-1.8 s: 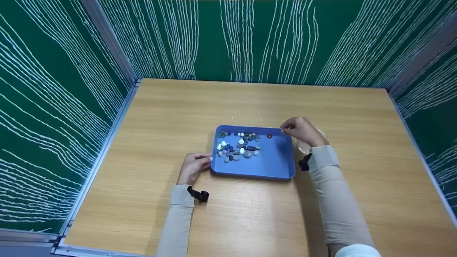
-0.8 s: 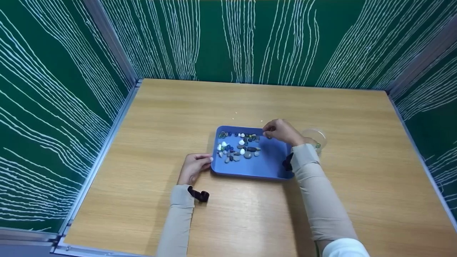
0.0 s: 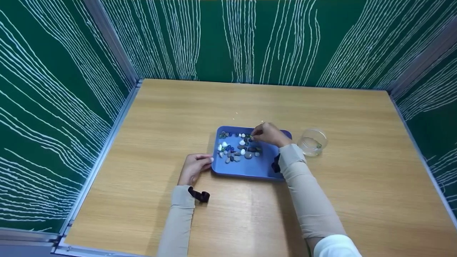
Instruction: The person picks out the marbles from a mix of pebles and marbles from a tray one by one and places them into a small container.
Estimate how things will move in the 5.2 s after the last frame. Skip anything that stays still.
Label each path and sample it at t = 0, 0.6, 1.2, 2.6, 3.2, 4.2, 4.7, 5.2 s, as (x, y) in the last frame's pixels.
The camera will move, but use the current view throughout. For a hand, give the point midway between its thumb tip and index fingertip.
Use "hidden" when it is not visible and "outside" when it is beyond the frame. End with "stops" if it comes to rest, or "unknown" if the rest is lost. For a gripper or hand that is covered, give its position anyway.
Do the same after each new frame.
pale glass marble: (247, 143) (247, 143) (247, 143) (248, 143) (252, 139) (269, 135) (277, 134) (287, 135)
right hand: (261, 136) (257, 140) (256, 141) (257, 143) (262, 141) (278, 136) (287, 134) (297, 134)

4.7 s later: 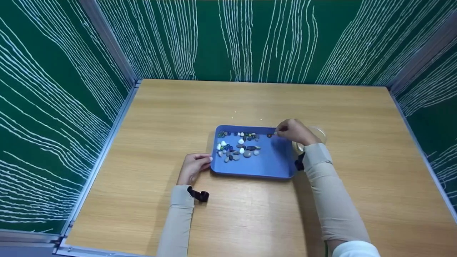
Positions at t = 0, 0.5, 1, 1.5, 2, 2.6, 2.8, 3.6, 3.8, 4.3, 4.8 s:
pale glass marble: (276, 133) (286, 133) (296, 131) (304, 132) (308, 133) (308, 134) hidden hidden hidden hidden hidden
right hand: (285, 132) (296, 132) (305, 130) (314, 131) (317, 132) (317, 133) (318, 133) (314, 132) (312, 131) (307, 130) (296, 129)

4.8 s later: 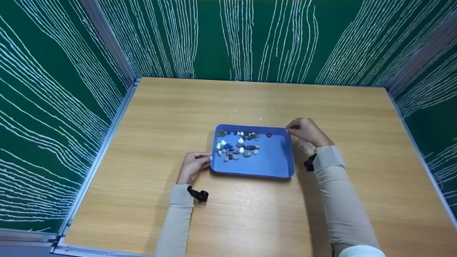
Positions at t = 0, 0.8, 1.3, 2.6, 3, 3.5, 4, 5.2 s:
dark glass marble: (244, 146) (244, 146) (244, 146) (244, 146) (244, 146) (244, 146) (244, 146) (261, 138)
right hand: (296, 129) (279, 129) (269, 133) (253, 143) (252, 144) (252, 145) (252, 146) (271, 137)

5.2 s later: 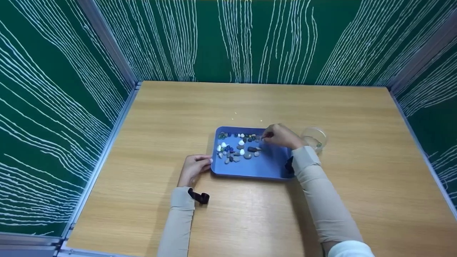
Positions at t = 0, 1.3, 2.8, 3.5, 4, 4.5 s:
dark glass marble: (261, 139) (289, 134) (310, 136) (313, 137) hidden hidden
right hand: (272, 138) (298, 135) (321, 135) (323, 137) (323, 135) (312, 130)

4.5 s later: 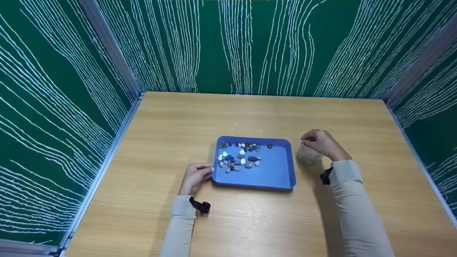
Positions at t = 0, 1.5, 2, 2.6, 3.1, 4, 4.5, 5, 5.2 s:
right hand: (311, 141) (271, 140) (265, 143) (263, 145) stops

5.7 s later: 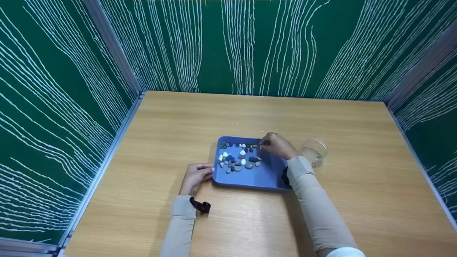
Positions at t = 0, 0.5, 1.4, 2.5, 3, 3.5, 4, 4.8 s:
greenish glass marble: (260, 146) (265, 143) (277, 143) (297, 143) (304, 144) (308, 145) stops
right hand: (270, 145) (275, 143) (285, 141) (306, 142) (314, 144) (317, 144) stops

